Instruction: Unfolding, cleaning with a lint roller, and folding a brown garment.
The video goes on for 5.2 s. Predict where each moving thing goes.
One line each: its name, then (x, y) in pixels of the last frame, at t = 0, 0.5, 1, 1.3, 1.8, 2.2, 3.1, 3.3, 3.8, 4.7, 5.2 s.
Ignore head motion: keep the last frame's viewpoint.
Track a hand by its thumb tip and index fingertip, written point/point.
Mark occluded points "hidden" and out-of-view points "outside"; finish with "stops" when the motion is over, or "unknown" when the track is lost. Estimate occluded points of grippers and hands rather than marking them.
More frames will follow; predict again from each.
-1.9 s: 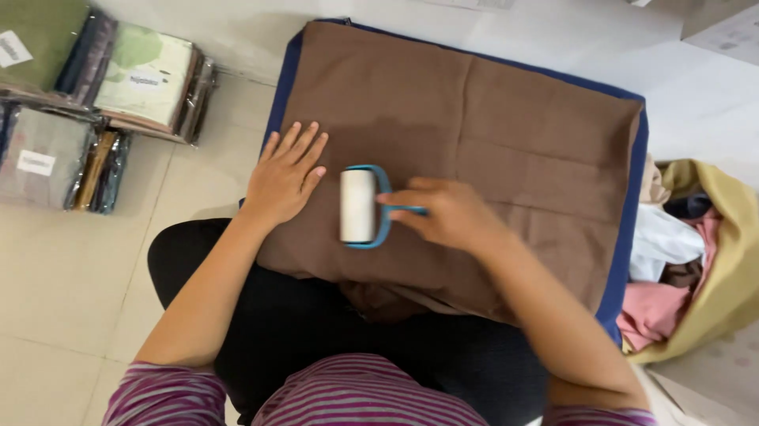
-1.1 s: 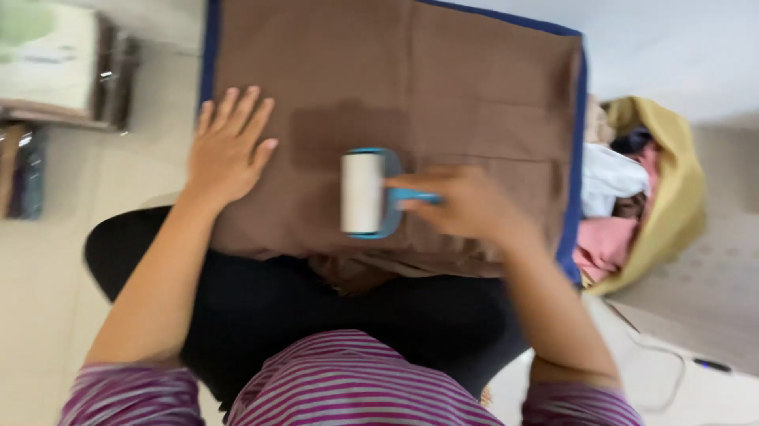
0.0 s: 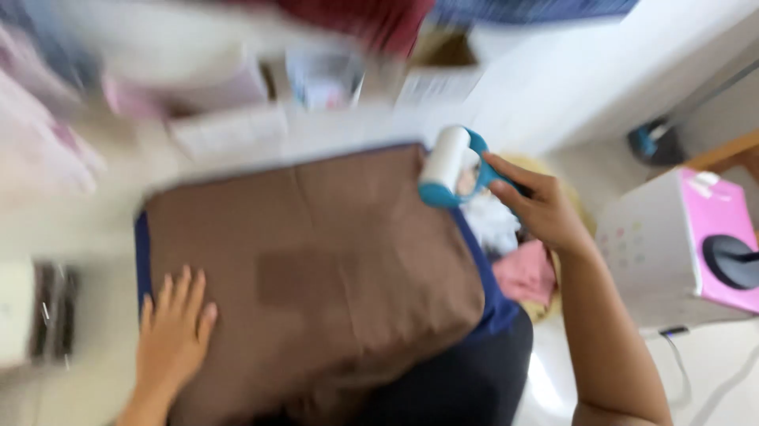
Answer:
blue lint roller: (463, 169) (444, 63) (462, 78) (472, 87) stops
brown garment: (314, 278) (314, 278) (314, 278) (314, 278) (322, 270) (321, 271) (318, 277) (324, 283) (320, 271) (319, 263) (313, 257)
right hand: (494, 186)/(488, 159) (460, 68)/(454, 62) (466, 53)/(477, 48) (432, 223)/(431, 218) (474, 295)/(497, 305) (495, 285)/(498, 289) (518, 276)/(518, 276) (529, 191)/(527, 192) (436, 149)/(428, 139) (425, 149)/(421, 144) (399, 201)/(404, 174)

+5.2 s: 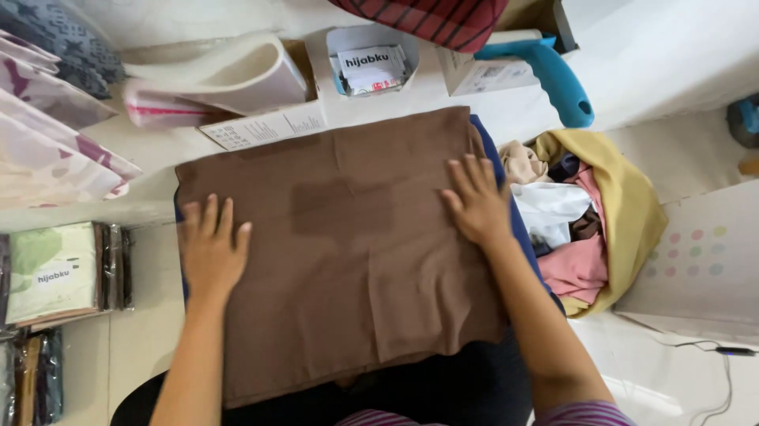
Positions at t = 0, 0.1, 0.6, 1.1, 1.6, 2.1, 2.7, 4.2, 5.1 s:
left hand: (245, 223)/(225, 198) (224, 233)/(208, 209) (215, 332)/(186, 322) (210, 330)/(208, 339) (208, 353)/(203, 358) (212, 358)/(204, 365) (191, 364)/(193, 360) (200, 336)/(194, 333) (202, 335)/(196, 337)
right hand: (443, 191)/(451, 160) (466, 192)/(480, 161) (488, 260)/(503, 262) (510, 256)/(512, 260) (501, 286)/(512, 264) (505, 286)/(519, 270) (509, 285)/(511, 282) (509, 257)/(514, 266) (497, 263)/(502, 273)

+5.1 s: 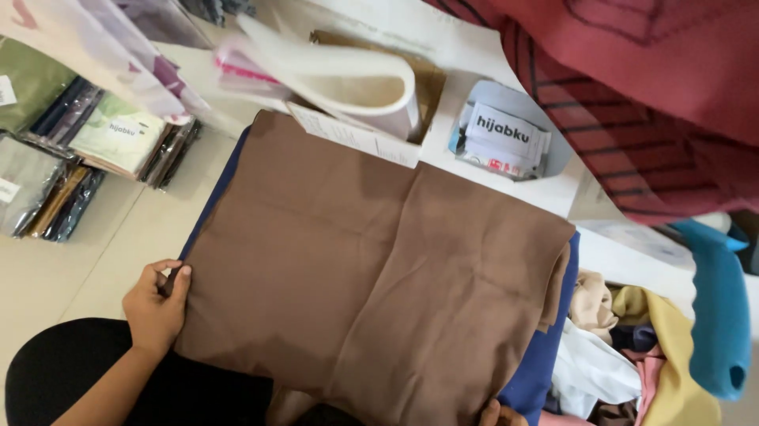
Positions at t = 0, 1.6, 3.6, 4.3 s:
brown garment: (368, 284) (362, 292) (369, 264) (349, 292)
left hand: (183, 270)/(177, 267) (189, 274)/(184, 268) (194, 262)/(190, 259) (184, 267)/(178, 266)

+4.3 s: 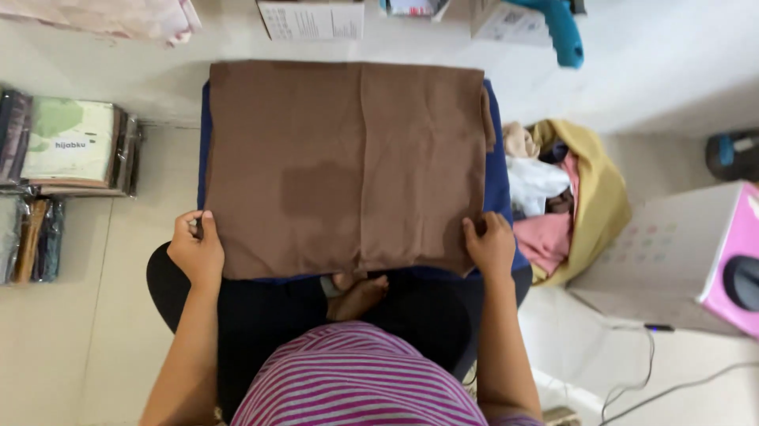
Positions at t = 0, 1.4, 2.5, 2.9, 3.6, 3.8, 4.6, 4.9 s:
blue lint roller: (557, 17) (557, 17) (342, 166) (268, 173) (347, 189) (264, 223) (505, 135) outside
left hand: (205, 213)/(200, 214) (206, 229)/(201, 219) (222, 190)/(217, 166) (222, 189)/(216, 164) (217, 182)/(200, 154) (238, 196)/(233, 171) (242, 200)/(233, 172) (244, 199)/(234, 172)
right hand: (467, 220)/(482, 223) (494, 223)/(499, 227) (380, 176)/(373, 151) (293, 175)/(272, 162) (368, 196)/(362, 177) (288, 219)/(278, 211) (543, 152)/(540, 140) (591, 12)/(576, 3)

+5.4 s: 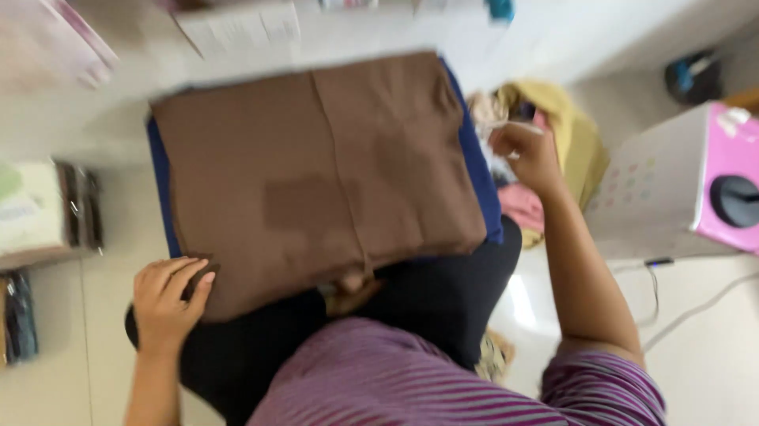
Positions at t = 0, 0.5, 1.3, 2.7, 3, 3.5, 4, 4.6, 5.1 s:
brown garment: (320, 180) (322, 173) (331, 168) (326, 161) (328, 160) (325, 159) (320, 159) (333, 217) (331, 187)
left hand: (209, 271)/(203, 263) (231, 325)/(225, 312) (227, 335)/(220, 307) (179, 285)/(180, 275) (181, 317)/(205, 312) (199, 301)/(198, 297) (185, 277)/(178, 264) (124, 279)/(127, 274) (202, 152)/(198, 147)
right hand: (501, 138)/(497, 127) (484, 244)/(472, 246) (495, 198)/(492, 198) (479, 184)/(480, 187) (479, 184)/(481, 187) (478, 185)/(479, 187) (480, 183)/(480, 182) (551, 179)/(547, 174) (438, 110)/(446, 104)

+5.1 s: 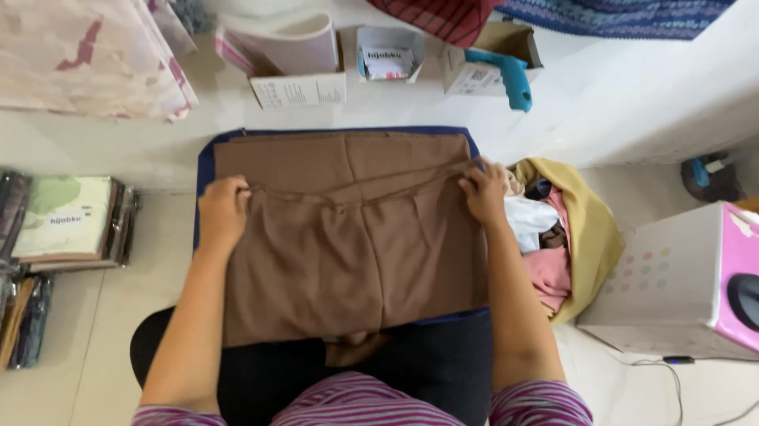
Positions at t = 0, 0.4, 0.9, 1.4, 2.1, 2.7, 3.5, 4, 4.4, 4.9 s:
brown garment: (352, 237) (350, 235) (353, 236) (354, 232) (350, 228) (349, 228) (350, 220) (354, 216) stops
left hand: (246, 191)/(244, 186) (245, 210)/(246, 205) (272, 231)/(274, 225) (266, 240)/(265, 239) (257, 272)/(257, 274) (192, 156)/(190, 160) (219, 149)/(217, 147) (215, 142)/(210, 142) (244, 154)/(238, 151) (229, 144)/(226, 142)
right hand: (459, 180)/(466, 176) (474, 190)/(476, 192) (454, 193)/(457, 189) (472, 233)/(477, 231) (507, 269)/(505, 275) (505, 144)/(507, 145) (462, 138)/(465, 137) stops

